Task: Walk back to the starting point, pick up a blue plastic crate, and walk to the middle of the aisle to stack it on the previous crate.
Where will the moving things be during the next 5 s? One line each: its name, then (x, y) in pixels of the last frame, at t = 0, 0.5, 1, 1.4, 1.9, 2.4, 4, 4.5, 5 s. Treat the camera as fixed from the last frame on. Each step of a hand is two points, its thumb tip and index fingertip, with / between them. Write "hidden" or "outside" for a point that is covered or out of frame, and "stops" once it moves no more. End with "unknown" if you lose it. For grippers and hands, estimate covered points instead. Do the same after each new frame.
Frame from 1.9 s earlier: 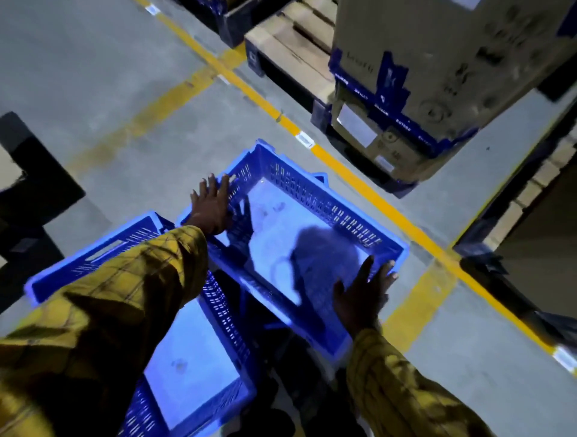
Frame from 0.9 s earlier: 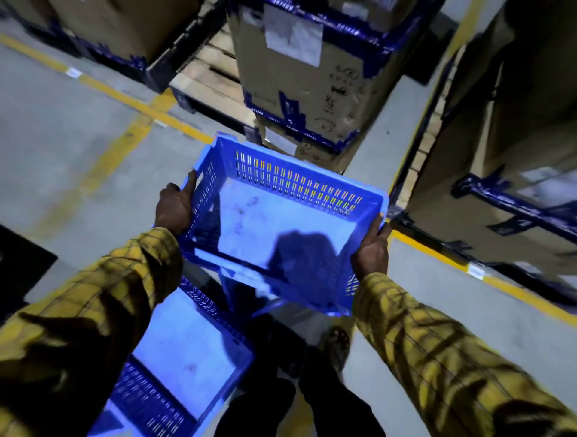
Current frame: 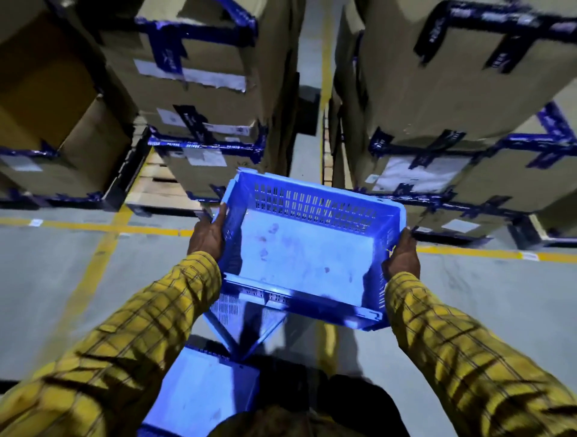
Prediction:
blue plastic crate: (307, 250) (415, 275) (556, 313) outside outside outside outside outside outside
right hand: (389, 253)/(408, 229) (506, 320)/(541, 299) outside outside outside outside outside outside outside

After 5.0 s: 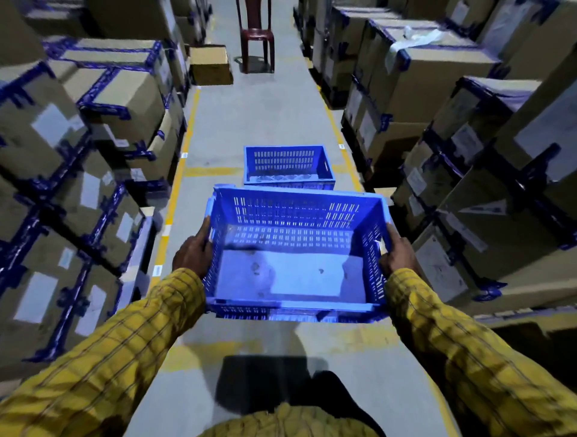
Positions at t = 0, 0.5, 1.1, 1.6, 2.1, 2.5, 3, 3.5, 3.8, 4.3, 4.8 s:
blue plastic crate: (298, 255) (305, 170) (297, 130) (291, 124) (290, 121) (291, 118) (291, 120) stops
left hand: (209, 241)/(205, 215) (238, 172)/(229, 152) (245, 139)/(246, 139) (250, 133)/(251, 131) (247, 132)/(251, 130) (248, 127)/(253, 124) (247, 133)/(250, 133) (246, 132)/(249, 130) (247, 133)/(250, 133) (250, 132)/(248, 131) (246, 133)/(244, 132)
right hand: (389, 257)/(389, 226) (369, 176)/(369, 156) (348, 141)/(348, 128) (338, 137)/(338, 127) (338, 133)/(338, 123) (338, 132)/(339, 122) (335, 131)/(337, 122) (333, 115)/(336, 127) (333, 132)/(339, 122) (334, 135)/(339, 122) (336, 143)/(336, 124)

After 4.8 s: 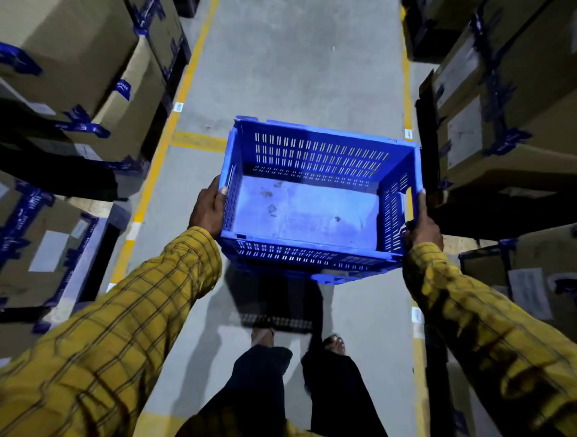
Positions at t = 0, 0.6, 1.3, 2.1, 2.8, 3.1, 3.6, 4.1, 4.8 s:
blue plastic crate: (316, 198) (315, 202) (315, 202) (313, 207) (312, 214) (312, 214) (312, 214) (312, 214) hidden
left hand: (223, 188)/(222, 176) (242, 207)/(219, 182) (258, 215)/(225, 186) (272, 249)/(254, 217) (301, 343)/(305, 291) (315, 366)/(336, 313) outside outside unknown
right hand: (410, 234)/(425, 193) (391, 229)/(428, 203) (385, 228)/(426, 210) (374, 261)/(410, 235) (405, 399)/(447, 364) outside outside outside unknown

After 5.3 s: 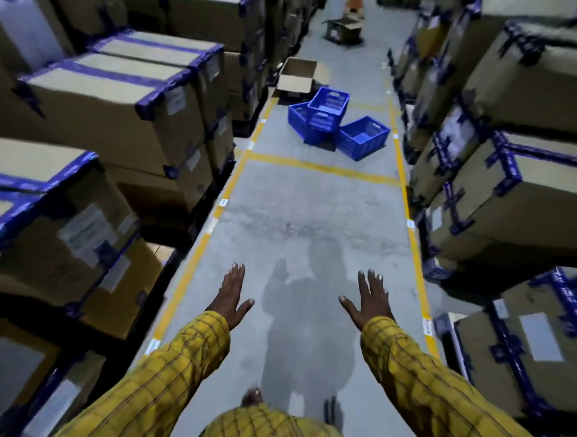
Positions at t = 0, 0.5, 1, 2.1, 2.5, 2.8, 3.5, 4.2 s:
left hand: (252, 299)/(239, 268) (301, 202)/(295, 181) (330, 139)/(321, 122) (342, 79)/(337, 70) (349, 68)/(341, 61) (345, 71)/(336, 66) (339, 77)/(330, 74) (330, 108)/(321, 103)
right hand: (342, 296)/(364, 271) (369, 214)/(388, 202) (382, 147)/(395, 138) (373, 84)/(382, 80) (371, 61)/(377, 57) (361, 60)/(365, 55) (349, 66)/(349, 62) (339, 92)/(336, 87)

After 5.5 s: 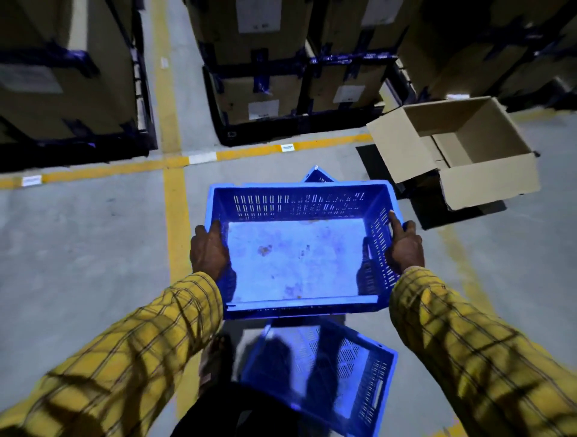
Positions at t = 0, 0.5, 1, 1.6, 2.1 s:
blue plastic crate: (302, 250) (213, 229) outside outside outside
left hand: (224, 244)/(215, 222) (6, 192)/(18, 204) outside outside unknown
right hand: (387, 237)/(393, 216) (335, 194)/(327, 153) (102, 106)/(112, 85) outside outside

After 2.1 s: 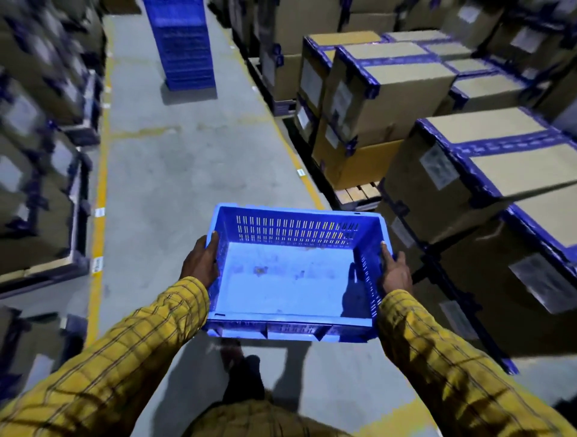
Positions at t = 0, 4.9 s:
blue plastic crate: (295, 275) outside
right hand: (394, 271)/(388, 246) outside

